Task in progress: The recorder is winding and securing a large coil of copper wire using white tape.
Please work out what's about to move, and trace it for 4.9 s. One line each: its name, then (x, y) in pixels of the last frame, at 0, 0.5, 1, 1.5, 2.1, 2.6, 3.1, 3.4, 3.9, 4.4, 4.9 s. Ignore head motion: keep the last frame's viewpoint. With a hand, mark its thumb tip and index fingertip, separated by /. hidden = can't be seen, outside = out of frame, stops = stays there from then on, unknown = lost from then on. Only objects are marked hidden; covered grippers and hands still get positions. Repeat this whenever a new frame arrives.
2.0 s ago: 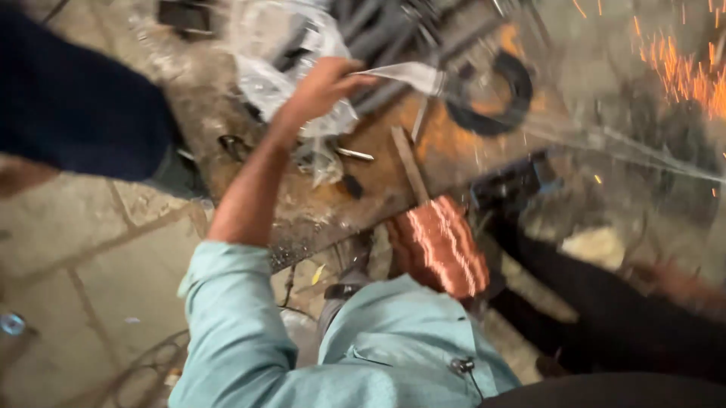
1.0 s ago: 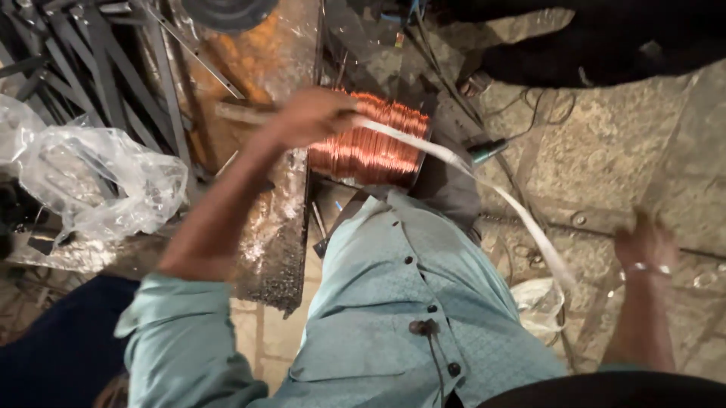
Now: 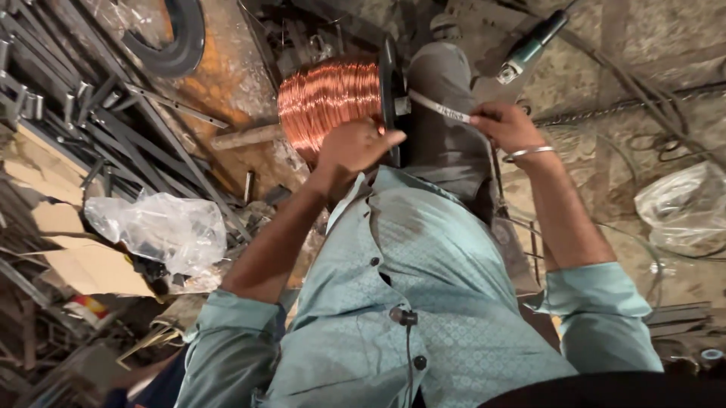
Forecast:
copper wire coil on black spool: (336, 109) (338, 111) (335, 116) (337, 112) (354, 97) stops
white plastic strap: (451, 113) (459, 129) (449, 114) (513, 108) (523, 116) (545, 107) (535, 100) (530, 96) (521, 89) (548, 89) (533, 89)
left hand: (396, 135)/(370, 140) (391, 139)/(373, 148) (393, 142)/(379, 149) (398, 139)/(377, 153) (420, 160)/(401, 172) (499, 130)/(500, 141) (520, 105)/(536, 111) (523, 93)/(540, 98) (495, 72)/(522, 61) (467, 95)/(459, 77) (457, 111)/(443, 97)
right hand: (473, 119)/(472, 119) (471, 129)/(467, 124) (463, 113)/(462, 108) (460, 117)/(459, 114) (426, 108)/(430, 109) (445, 81)/(434, 85) (447, 59)/(426, 63) (437, 50)/(408, 60) (495, 89)/(496, 86) (476, 68)/(475, 67) (468, 59)/(463, 52)

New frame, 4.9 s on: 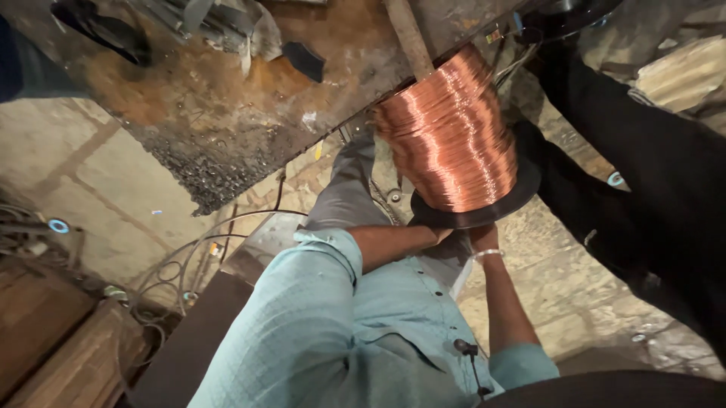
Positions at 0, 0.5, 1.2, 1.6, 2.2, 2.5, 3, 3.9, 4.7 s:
copper wire coil on black spool: (449, 136) (449, 136) (440, 145) (422, 152) (410, 162) (407, 168) (415, 178) (407, 174) (423, 173)
white plastic strap: (463, 274) (473, 264) hidden hidden (411, 126) (409, 136) (415, 134) (411, 133) (397, 122)
left hand: (430, 225)/(434, 206) (425, 238)/(425, 226) (363, 91)/(369, 83) (369, 87)/(373, 79) (389, 122)/(391, 113) (390, 134)/(400, 134) (394, 134)/(401, 127) (406, 124)/(416, 115) (386, 119)/(392, 108)
right hand: (466, 217)/(466, 208) (473, 211)/(478, 199) (497, 216)/(508, 205) (484, 137)/(499, 122) (395, 106)/(413, 109) (392, 124)/(402, 120) (401, 134)/(408, 131) (412, 133)/(419, 131) (420, 128)/(424, 125)

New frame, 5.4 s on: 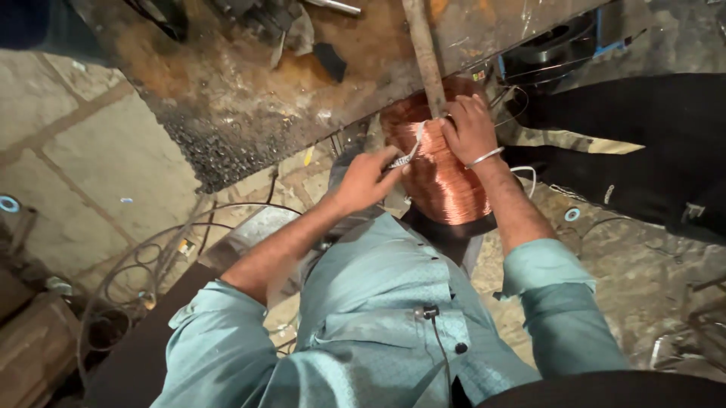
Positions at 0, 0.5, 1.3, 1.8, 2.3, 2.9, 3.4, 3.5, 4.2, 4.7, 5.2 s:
copper wire coil on black spool: (440, 159) (483, 156) (474, 139) stops
white plastic strap: (411, 152) (472, 151) (538, 200) (532, 184) (539, 143) (495, 153) (499, 141) (543, 177) (554, 223) (520, 117) (472, 119)
left hand: (404, 166)/(399, 159) (470, 152)/(468, 146) (472, 105)/(456, 105) (477, 87)/(461, 106) (494, 115)/(477, 127) (507, 96)/(501, 105) (519, 83)/(503, 96) (522, 73)/(506, 90) (507, 41)/(496, 78) (500, 150)/(494, 145) (529, 177)/(497, 172)
right hand: (441, 121)/(446, 110) (461, 142)/(463, 129) (502, 209)/(499, 209) (518, 215)/(509, 216) (547, 157)/(543, 152) (526, 191)/(511, 182) (483, 194)/(485, 193) (500, 199)/(494, 200) (527, 222)/(522, 218) (498, 164)/(501, 155) (453, 155)/(462, 141)

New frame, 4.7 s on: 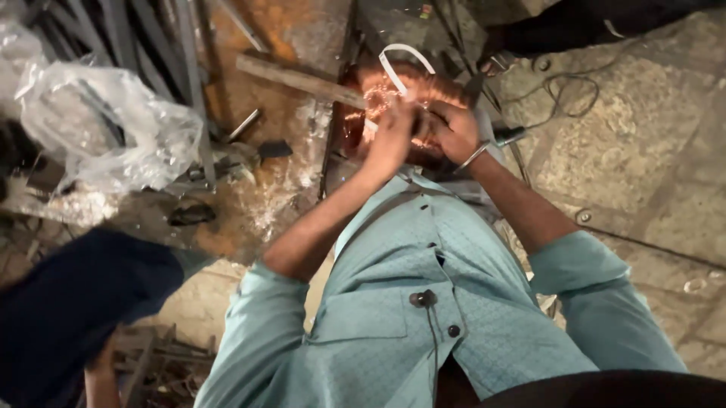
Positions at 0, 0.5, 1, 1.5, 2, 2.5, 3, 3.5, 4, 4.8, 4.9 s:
white plastic strap: (395, 75) (381, 108) (380, 106) (399, 115) (394, 123) (400, 112) (392, 111) (376, 121) (403, 136) stops
left hand: (407, 113)/(410, 108) (453, 101)/(438, 118) (447, 130)/(454, 110) (397, 155)/(397, 148) (425, 89)/(420, 116) (368, 61)/(383, 74) (348, 67)/(360, 83) (344, 70)/(349, 90) (346, 74)/(349, 94) (385, 113)/(379, 113) (404, 145)/(387, 134)
right hand: (425, 118)/(421, 109) (410, 135)/(405, 118) (418, 102)/(404, 106) (420, 106)/(416, 112) (407, 121)/(408, 119) (417, 129)/(410, 111) (408, 115)/(413, 112) (394, 99)/(392, 110) (443, 140)/(455, 152) (448, 130)/(452, 146) (440, 128)/(444, 146)

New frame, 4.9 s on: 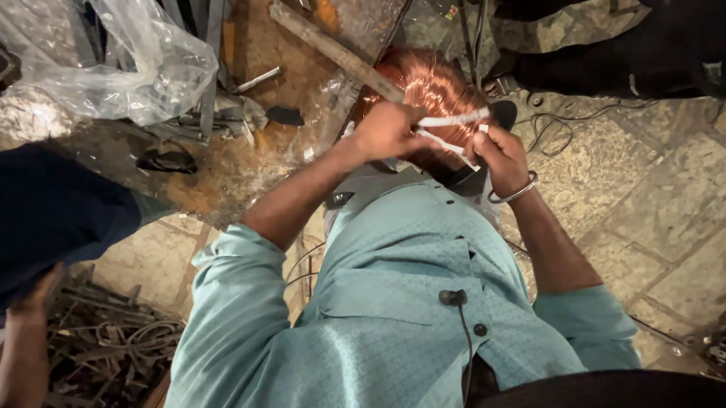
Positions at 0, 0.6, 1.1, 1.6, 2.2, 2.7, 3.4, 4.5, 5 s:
white plastic strap: (438, 138) (431, 118) (407, 132) (386, 115) (385, 91) (396, 87) (420, 107) (425, 134) (419, 138)
left hand: (434, 141)/(418, 125) (433, 123)/(425, 129) (402, 74)/(405, 93) (388, 54)/(387, 73) (375, 53)/(379, 69) (372, 68)/(370, 95) (404, 103)/(394, 98) (420, 128)/(420, 128) (424, 100)/(430, 114)
right hand: (478, 135)/(474, 154) (455, 143)/(458, 125) (429, 140)/(419, 143) (398, 141)/(399, 147) (401, 119)/(396, 127) (402, 100)/(399, 107) (410, 107)/(403, 101) (429, 119)/(427, 107) (414, 121)/(420, 115)

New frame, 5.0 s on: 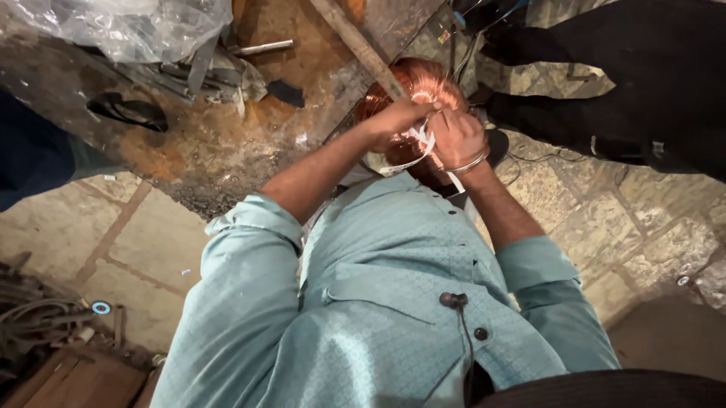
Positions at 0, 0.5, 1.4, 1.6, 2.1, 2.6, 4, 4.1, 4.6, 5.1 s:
copper wire coil on black spool: (420, 120) (420, 120) (456, 132) (453, 140) (470, 123) (471, 126) (435, 146) (439, 144) (455, 132) (448, 131)
white plastic strap: (423, 143) (426, 133) (422, 141) (421, 149) (411, 148) (416, 147) (395, 187) (397, 180) (415, 167) (395, 163)
left hand: (433, 106)/(436, 121) (412, 98)/(413, 110) (455, 83)/(436, 79) (464, 84)/(439, 75) (450, 89)/(446, 52) (457, 96)/(441, 61) (448, 84)/(435, 84) (451, 84)/(441, 71) (442, 89)/(445, 53) (448, 88)/(432, 51)
right hand: (425, 125)/(433, 120) (455, 136)/(440, 151) (515, 133)/(496, 141) (498, 146)/(493, 154) (484, 166)/(496, 161) (480, 164)/(507, 159) (491, 146)/(484, 142) (492, 150)/(492, 141) (496, 160)/(517, 144) (507, 145)/(518, 129)

